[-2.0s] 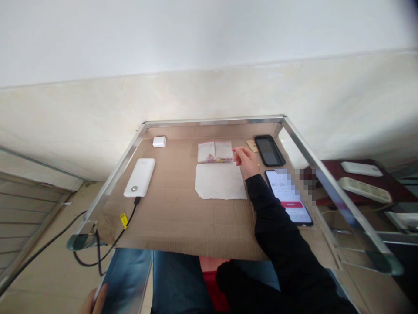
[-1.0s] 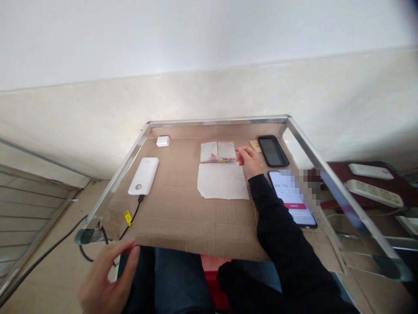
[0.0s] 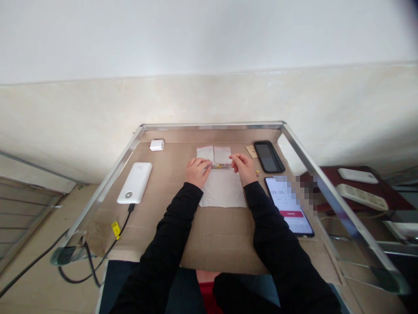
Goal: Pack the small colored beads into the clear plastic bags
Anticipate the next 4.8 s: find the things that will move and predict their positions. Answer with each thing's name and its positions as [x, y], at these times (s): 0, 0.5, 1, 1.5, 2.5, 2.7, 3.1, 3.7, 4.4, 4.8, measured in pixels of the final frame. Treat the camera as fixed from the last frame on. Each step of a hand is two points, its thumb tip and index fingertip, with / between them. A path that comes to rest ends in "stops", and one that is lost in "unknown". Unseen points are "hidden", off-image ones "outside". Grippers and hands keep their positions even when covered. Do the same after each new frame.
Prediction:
clear plastic zip bag: [205, 155] [205, 155] [205, 155] [205, 155] [203, 156] [204, 156] [203, 157] [203, 152] [207, 163] [207, 164]
bunch of small reddish beads: [208, 163] [208, 163] [208, 163] [208, 163] [207, 162] [207, 162] [206, 163] [198, 162] [198, 171] [198, 172]
left hand: [210, 166]/[211, 163] [209, 165]/[210, 164] [200, 159]/[195, 156] [198, 161]/[195, 158] [196, 160]/[195, 159] [196, 159]/[195, 158] [196, 160]/[196, 161] [194, 153]/[193, 153] [201, 156]/[199, 153] [202, 157]/[199, 153]
right hand: [233, 156]/[230, 159] [225, 159]/[224, 163] [227, 164]/[229, 158] [227, 159]/[234, 162] [227, 163]/[232, 160] [228, 162]/[234, 162] [230, 158]/[229, 150] [228, 159]/[227, 150] [218, 165]/[218, 170] [217, 167]/[217, 170]

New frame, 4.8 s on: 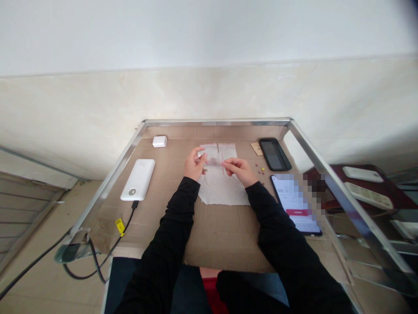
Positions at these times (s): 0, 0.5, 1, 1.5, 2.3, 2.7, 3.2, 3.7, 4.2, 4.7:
clear plastic zip bag: [213, 161] [212, 162] [215, 164] [216, 163] [223, 157] [222, 156] [229, 150] [221, 156] [219, 167] [220, 172]
bunch of small reddish beads: [203, 169] [206, 165] hidden hidden hidden hidden [233, 165] [234, 167] [234, 173] [234, 174]
left hand: [207, 154]/[205, 149] [220, 165]/[214, 165] [219, 165]/[217, 171] [219, 165]/[217, 171] [215, 163]/[214, 153] [214, 162]/[212, 151] [207, 156]/[208, 143] [205, 153]/[208, 148] [212, 162]/[210, 157] [208, 166]/[210, 163]
right hand: [224, 164]/[223, 167] [221, 164]/[221, 168] [220, 166]/[221, 170] [220, 167]/[221, 171] [236, 156]/[236, 159] [230, 159]/[229, 164] [239, 152]/[227, 151] [233, 154]/[228, 165] [230, 155]/[233, 169] [231, 155]/[237, 167]

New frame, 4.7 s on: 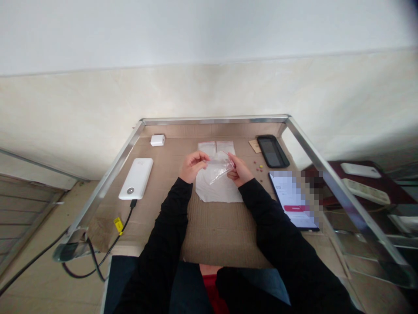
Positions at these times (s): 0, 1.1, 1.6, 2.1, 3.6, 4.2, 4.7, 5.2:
clear plastic zip bag: [217, 169] [184, 157] [184, 159] [178, 162] stops
clear plastic zip bag: [207, 148] [207, 148] [207, 148] [207, 148] [210, 160] [212, 158] [213, 157] [212, 162]
bunch of small reddish beads: [232, 171] [220, 174] [220, 174] [221, 173] [224, 179] stops
left hand: [205, 163]/[208, 161] [185, 162]/[178, 155] [191, 160]/[185, 156] [197, 155]/[194, 158] [200, 151]/[198, 152] [206, 154]/[200, 148] [211, 160]/[204, 154] [218, 165]/[215, 168]
right hand: [228, 152]/[234, 165] [213, 173]/[220, 176] [214, 176]/[218, 176] [215, 174]/[217, 173] [221, 160]/[222, 159] [222, 160]/[225, 161] [223, 160]/[226, 158] [218, 164]/[223, 162]

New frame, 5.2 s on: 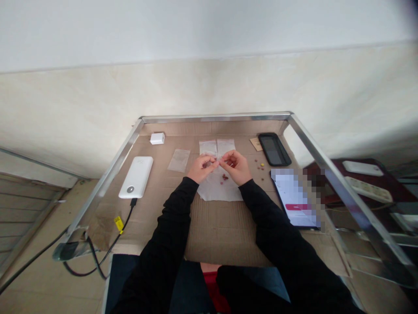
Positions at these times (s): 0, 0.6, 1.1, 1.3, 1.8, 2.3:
clear plastic zip bag: [213, 160] [213, 161] [218, 154] [218, 152] [220, 153] [224, 150]
left hand: [219, 163]/[216, 167] [216, 163]/[214, 168] [213, 158]/[212, 153] [212, 158]/[211, 151] [214, 159]/[211, 150] [204, 150]/[208, 144]
right hand: [219, 162]/[224, 160] [221, 163]/[225, 161] [228, 157]/[230, 157] [227, 155]/[227, 156] [227, 154]/[224, 157] [235, 148]/[225, 149]

